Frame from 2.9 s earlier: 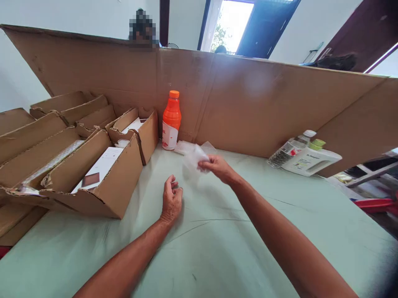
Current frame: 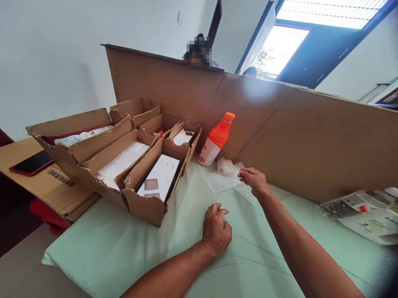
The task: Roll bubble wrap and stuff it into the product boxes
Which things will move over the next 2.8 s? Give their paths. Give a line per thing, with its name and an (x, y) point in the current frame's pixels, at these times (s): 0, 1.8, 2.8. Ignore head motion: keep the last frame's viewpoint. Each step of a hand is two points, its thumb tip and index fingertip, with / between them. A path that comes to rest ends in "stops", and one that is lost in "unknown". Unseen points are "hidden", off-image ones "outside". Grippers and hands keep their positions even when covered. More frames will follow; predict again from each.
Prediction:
left hand: (225, 225)/(229, 213) (226, 226)/(230, 216) (228, 232)/(236, 222)

